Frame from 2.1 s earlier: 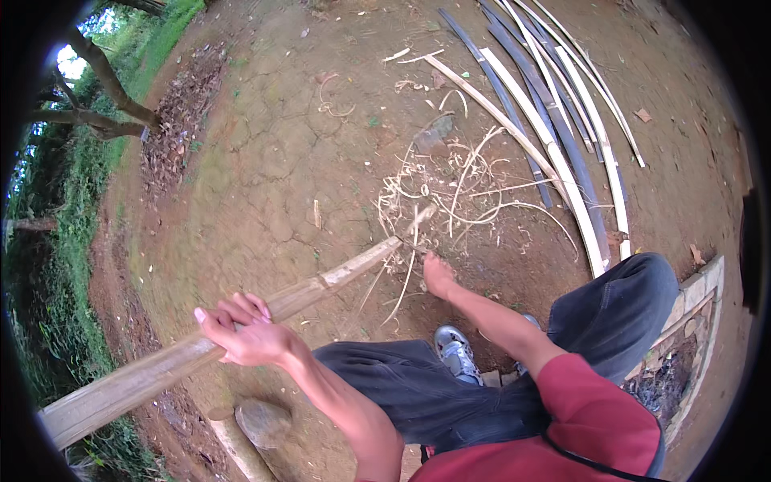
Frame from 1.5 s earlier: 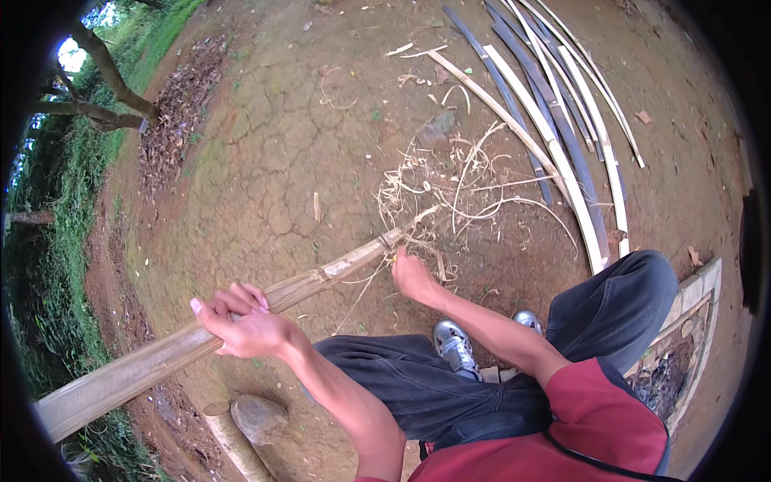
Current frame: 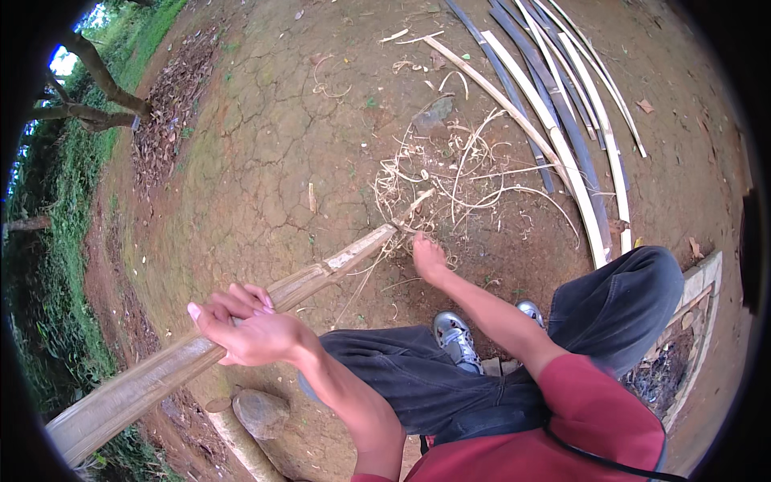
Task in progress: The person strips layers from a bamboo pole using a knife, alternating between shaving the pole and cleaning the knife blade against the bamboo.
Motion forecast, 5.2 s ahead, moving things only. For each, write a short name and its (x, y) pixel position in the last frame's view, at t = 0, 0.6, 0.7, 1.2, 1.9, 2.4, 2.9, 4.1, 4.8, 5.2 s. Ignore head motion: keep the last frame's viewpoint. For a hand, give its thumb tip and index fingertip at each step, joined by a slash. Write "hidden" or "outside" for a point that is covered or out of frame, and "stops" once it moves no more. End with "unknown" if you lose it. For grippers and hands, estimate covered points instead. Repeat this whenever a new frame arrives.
long split bamboo pole: (287, 292) (280, 294) (287, 295) (285, 297) (271, 293) (291, 275) (281, 280) (293, 277) (285, 281) (270, 287)
knife with yellow handle: (404, 229) (407, 235) (408, 234) (392, 238) (374, 249) (407, 232) (392, 238) (406, 230) (381, 241) (401, 232)
left hand: (188, 313)/(230, 322) (180, 319)/(227, 331) (190, 319)/(237, 328) (186, 310)/(227, 321) (172, 319)/(211, 325) (190, 306)/(230, 322) (180, 310)/(219, 323) (185, 301)/(230, 319) (174, 301)/(219, 317) (180, 294)/(215, 304)
right hand: (421, 247)/(422, 243) (422, 257)/(422, 249) (426, 259)/(424, 251) (404, 260)/(410, 253) (391, 268)/(396, 261) (423, 249)/(425, 245) (398, 257)/(400, 252) (417, 251)/(416, 249) (397, 260)/(401, 256) (412, 261)/(417, 264)

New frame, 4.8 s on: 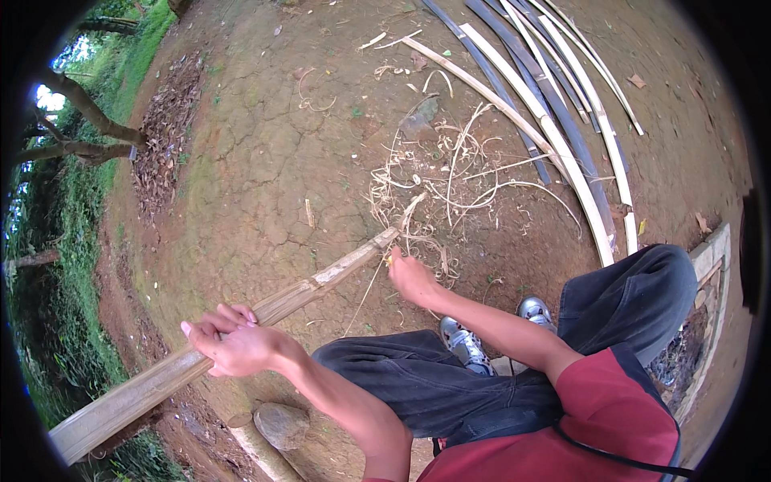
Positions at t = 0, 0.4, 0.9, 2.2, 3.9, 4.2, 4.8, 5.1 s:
long split bamboo pole: (279, 305) (266, 311) (271, 339) (318, 325) (289, 329) (286, 323) stops
knife with yellow handle: (383, 247) (402, 238) (385, 253) (399, 248) (352, 286) (374, 263) (377, 262) (352, 281)
left hand: (177, 331)/(220, 343) (183, 324)/(216, 331) (208, 343)/(247, 354) (231, 365)/(272, 375) (204, 366)/(236, 378) (196, 354)/(230, 370) (194, 350)/(228, 366) (197, 346)/(234, 362)
right hand: (400, 265)/(404, 261) (415, 266)/(421, 268) (395, 291)/(399, 292) (418, 270)/(418, 264) (387, 305)/(388, 297) (392, 283)/(396, 275) (393, 282)/(400, 277) (377, 302)/(385, 295)

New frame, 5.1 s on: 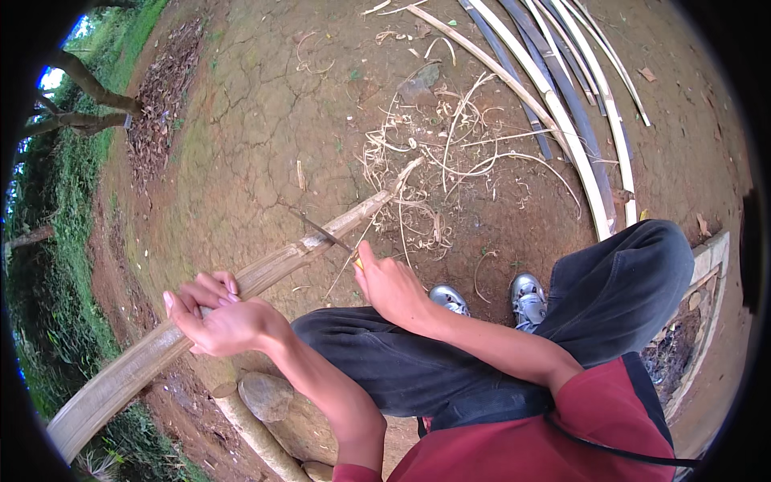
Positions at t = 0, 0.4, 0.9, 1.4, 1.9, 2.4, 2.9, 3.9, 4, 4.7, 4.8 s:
long split bamboo pole: (263, 272) (263, 269) (265, 266) (267, 253) (262, 252) (267, 253) (247, 277) (249, 270) (241, 280) (130, 302) (84, 262)
knife with yellow handle: (337, 242) (362, 222) (358, 217) (394, 216) (414, 215) (407, 204) (397, 200) (405, 195) (393, 200) (394, 93) (388, 33)
left hand: (165, 300)/(202, 318) (165, 291)/(206, 310) (167, 294)/(205, 298) (166, 286)/(205, 292) (159, 282)/(202, 291) (166, 292)/(206, 295) (160, 306)/(189, 318) (164, 301)/(193, 316) (163, 307)/(192, 321) (125, 272)/(159, 295) (81, 229)/(123, 260)
right hand: (363, 265)/(371, 258) (371, 251)/(380, 247) (368, 250)/(376, 246) (403, 240)/(413, 240) (435, 242)/(437, 230) (413, 215)/(418, 217) (403, 220)/(409, 224) (407, 223)/(412, 224) (400, 224)/(407, 226) (414, 128)/(421, 128) (410, 90)/(418, 89)

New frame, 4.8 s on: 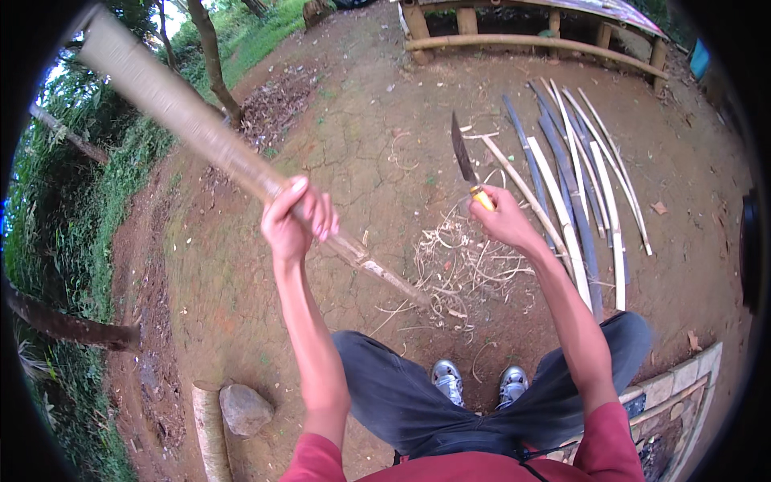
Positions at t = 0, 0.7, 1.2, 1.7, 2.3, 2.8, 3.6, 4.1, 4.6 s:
long split bamboo pole: (279, 195) (452, 119) (452, 147) (487, 214) (377, 269) (322, 267) (365, 256) (382, 260) (370, 259)
knife with yellow handle: (467, 169) (567, 58) (502, 115) (552, 219) (477, 262) (464, 279) (412, 273) (443, 276) (412, 277)
left hand: (296, 179)/(306, 212) (418, 90)/(453, 189) (294, 204)/(353, 202) (297, 298)/(322, 277) (222, 277)/(242, 289) (237, 251)/(272, 261) (275, 220)/(302, 249) (306, 227)/(321, 258) (300, 231)/(310, 264)
right hand: (470, 205)/(474, 205) (502, 114)/(503, 101) (452, 150)/(456, 167) (502, 203)/(498, 211) (456, 253)/(450, 258) (461, 308)/(460, 302) (430, 301)/(434, 298) (444, 293)/(446, 289) (429, 301)/(432, 299)

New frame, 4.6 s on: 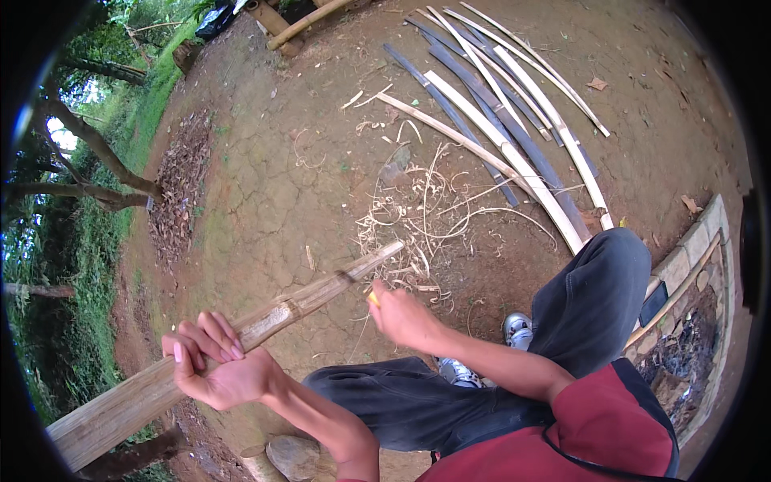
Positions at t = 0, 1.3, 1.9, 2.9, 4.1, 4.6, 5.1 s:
long split bamboo pole: (253, 329) (272, 299) (302, 313) (309, 311) (253, 330) (248, 333) (222, 331)
knife with yellow handle: (355, 282) (335, 288) (403, 263) (401, 268) (383, 232) (411, 217) (336, 288)
left hand: (170, 345)/(200, 364) (181, 346)/(202, 357) (217, 373)/(231, 374) (224, 379)/(241, 378) (117, 421)/(119, 358) (91, 408)/(136, 356) (84, 397)/(129, 342)
right hand: (383, 300)/(387, 293) (368, 311)/(371, 295) (405, 285)/(410, 275) (416, 285)/(419, 277) (402, 262)/(408, 253) (428, 247)/(436, 246) (355, 307)/(362, 290)

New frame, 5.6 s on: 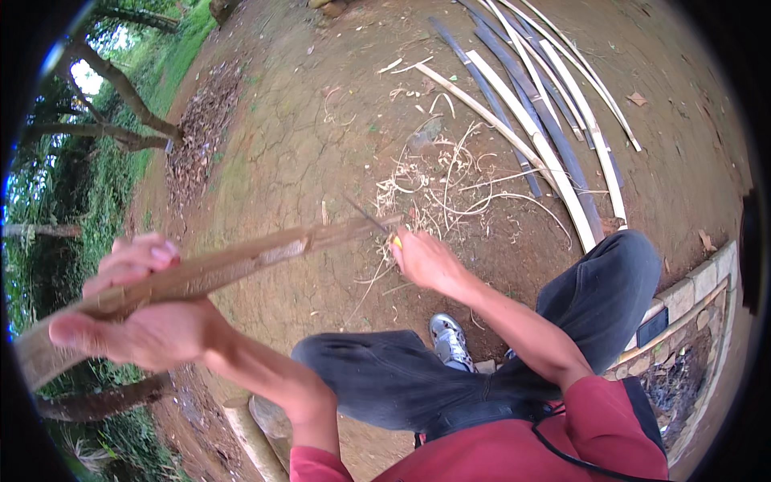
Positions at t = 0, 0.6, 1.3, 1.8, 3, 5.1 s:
long split bamboo pole: (271, 249) (270, 255) (252, 266) (244, 289) (237, 288) (248, 283)
knife with yellow handle: (378, 224) (376, 239) (373, 240) (351, 250) (355, 247) (333, 257)
left hand: (71, 349)/(135, 281) (74, 365)/(129, 293) (84, 362)/(127, 310) (99, 381)/(135, 336) (95, 365)/(128, 326) (100, 343)/(118, 332)
right hand: (384, 249)/(394, 246) (390, 254)/(398, 254) (386, 256)/(395, 257) (373, 265)/(382, 258) (373, 260)/(378, 255) (361, 281)/(368, 271)

